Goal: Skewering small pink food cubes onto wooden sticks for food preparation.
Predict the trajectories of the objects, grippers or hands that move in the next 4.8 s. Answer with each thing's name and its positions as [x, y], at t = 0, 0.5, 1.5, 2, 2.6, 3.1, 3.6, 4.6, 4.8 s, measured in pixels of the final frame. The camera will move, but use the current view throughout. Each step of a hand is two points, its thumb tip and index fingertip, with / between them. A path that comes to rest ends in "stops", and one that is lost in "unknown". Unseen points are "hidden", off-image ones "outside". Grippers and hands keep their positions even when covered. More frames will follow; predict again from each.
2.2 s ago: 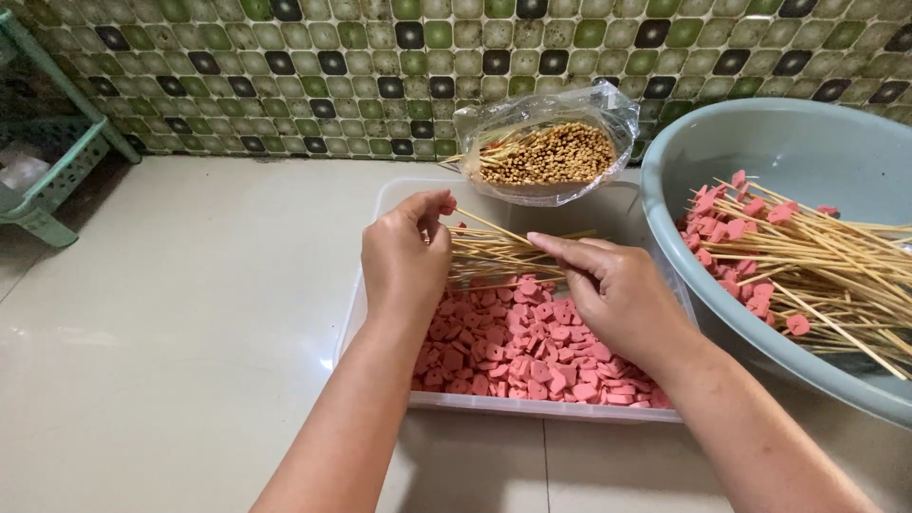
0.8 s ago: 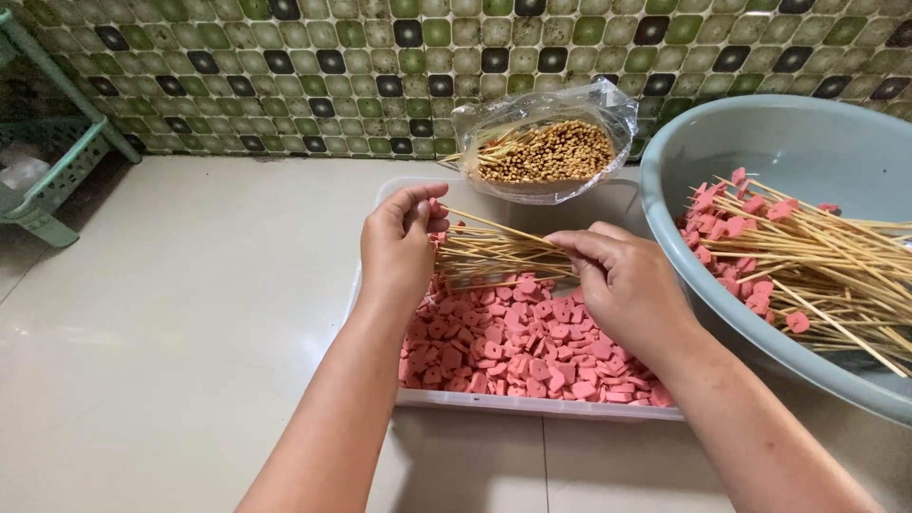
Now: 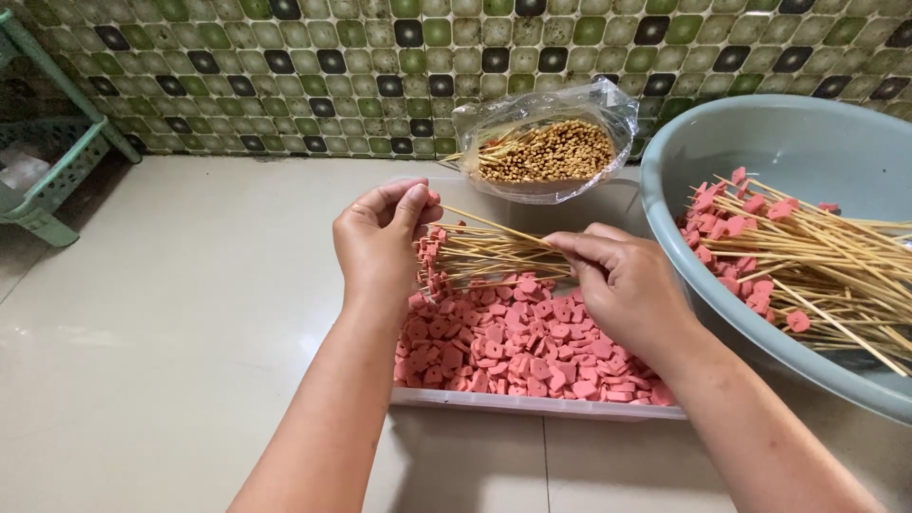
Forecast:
small pink food slice: [432, 197] [431, 192] [439, 196] [444, 196] [436, 186] [431, 180] [413, 186] stops
left hand: [418, 191]/[422, 186] [426, 195]/[421, 180] [431, 201]/[427, 185] [441, 203]/[426, 174] [438, 193]/[429, 170] [427, 186]/[423, 171] [404, 186]/[399, 174] [408, 189]/[411, 175] [409, 189]/[414, 175]

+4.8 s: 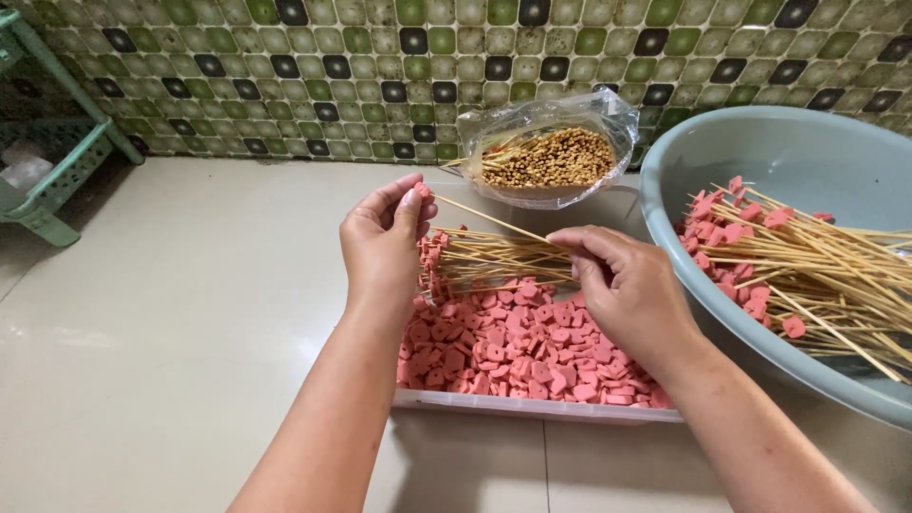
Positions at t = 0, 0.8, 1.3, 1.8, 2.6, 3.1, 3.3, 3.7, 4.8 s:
small pink food slice: [422, 191] [441, 212] hidden hidden hidden hidden hidden hidden hidden
left hand: [413, 192]/[418, 178] [435, 214]/[437, 203] [447, 218]/[432, 211] [506, 185]/[490, 186] [544, 191]/[527, 194] [619, 324]/[609, 328] [589, 340]/[575, 314] [558, 347]/[534, 321] [544, 343]/[538, 322]
right hand: [582, 255]/[548, 243] [576, 265]/[547, 256] [578, 286]/[546, 280] [565, 296]/[551, 293] [569, 294]/[547, 285] [553, 235]/[544, 223] [558, 251]/[543, 239] [558, 256]/[551, 251] [564, 269]/[563, 265]

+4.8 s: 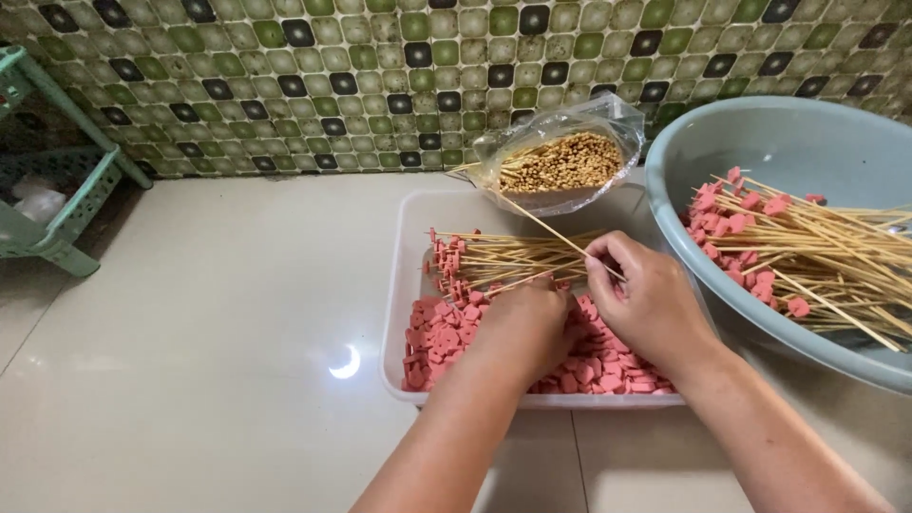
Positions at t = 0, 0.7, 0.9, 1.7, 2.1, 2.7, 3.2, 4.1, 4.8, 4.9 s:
thin wooden skewer: [557, 234] [559, 234] [560, 234] [560, 234] [561, 235] [555, 236] [563, 233] [558, 252] [549, 263] [550, 265]
left hand: [568, 335]/[559, 316] [565, 334]/[557, 313] [566, 335]/[554, 314] [567, 330]/[558, 317] [570, 330]/[558, 319] [556, 314]/[554, 312] [564, 309]/[564, 302] [520, 271]/[526, 261] [465, 241]/[462, 230] [469, 240]/[462, 229]
right hand: [587, 266]/[585, 261] [588, 266]/[584, 259] [596, 265]/[589, 259] [596, 262]/[586, 263] [596, 260]/[586, 263] [592, 267]/[590, 270] [599, 260]/[589, 265] [604, 275]/[571, 259] [602, 297]/[565, 273] [602, 298]/[566, 273]

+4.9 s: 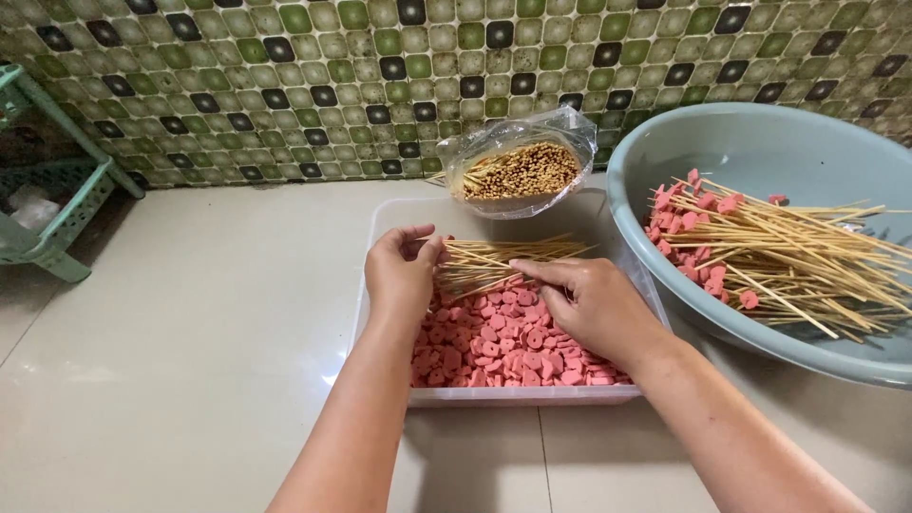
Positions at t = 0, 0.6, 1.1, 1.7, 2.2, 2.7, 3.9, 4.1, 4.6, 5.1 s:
thin wooden skewer: hidden hidden hidden hidden hidden hidden hidden [501, 226] [509, 246] [525, 232]
left hand: [434, 244]/[429, 234] [437, 247]/[429, 233] [445, 244]/[438, 237] [439, 250]/[438, 239] [439, 251]/[428, 227] [481, 225]/[481, 213] [503, 208]/[496, 207] [538, 251]/[529, 255] [564, 340]/[559, 334] [561, 378]/[546, 331]
right hand: [554, 295]/[521, 273] [553, 296]/[520, 274] [555, 294]/[522, 271] [551, 289]/[519, 271] [557, 283]/[536, 258] [553, 295]/[533, 284] [547, 276]/[532, 272] [550, 247]/[531, 252] [538, 282]/[521, 269] [555, 269]/[542, 266]

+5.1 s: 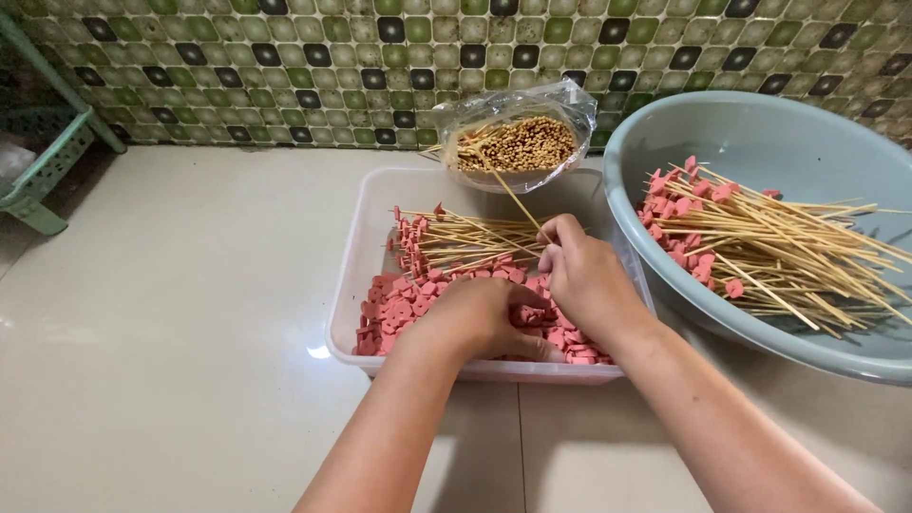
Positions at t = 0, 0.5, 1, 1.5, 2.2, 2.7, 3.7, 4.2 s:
thin wooden skewer: [526, 212] [498, 215] [494, 215] [487, 218] [486, 238] [487, 249] stops
left hand: [551, 361]/[539, 313] [527, 314]/[536, 306] [524, 316]/[540, 304] [527, 308]/[541, 286] [457, 240]/[457, 230] [412, 231]/[409, 220] [419, 222]/[399, 212] [415, 209]/[396, 211]
right hand: [554, 251]/[541, 248] [549, 260]/[530, 247] [549, 264]/[533, 250] [544, 265]/[528, 254] [534, 261]/[516, 260] [538, 272]/[517, 267] stops

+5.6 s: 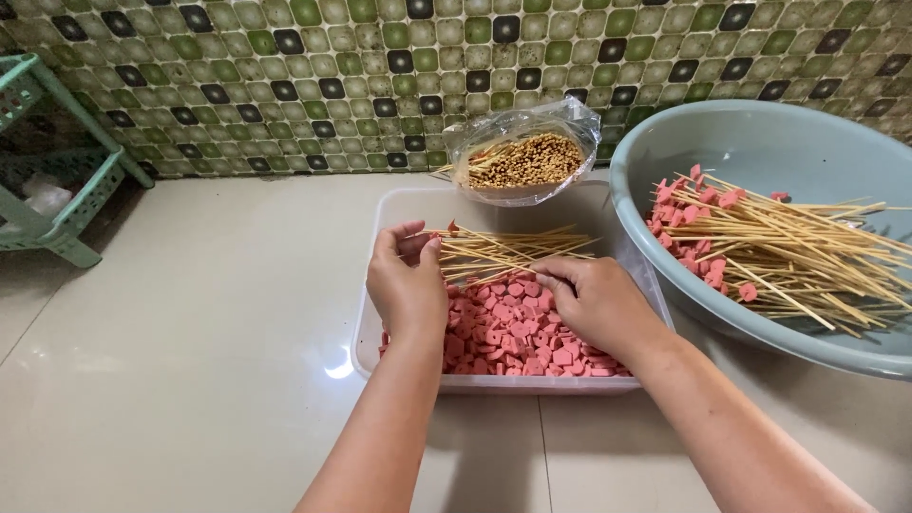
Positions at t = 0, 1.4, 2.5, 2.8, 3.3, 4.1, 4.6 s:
thin wooden skewer: hidden hidden [485, 157] [470, 172] [534, 234] [527, 244] [526, 248]
left hand: [438, 245]/[424, 228] [448, 253]/[446, 236] [485, 190]/[485, 190] [502, 190]/[500, 198] [603, 334]/[606, 319] [546, 347]/[551, 336] [538, 347]/[540, 331]
right hand: [550, 279]/[531, 281] [569, 284]/[545, 296] [552, 291]/[535, 283] [552, 273]/[532, 268] [549, 250]/[527, 243] [568, 276]/[544, 278] [567, 277]/[545, 280]

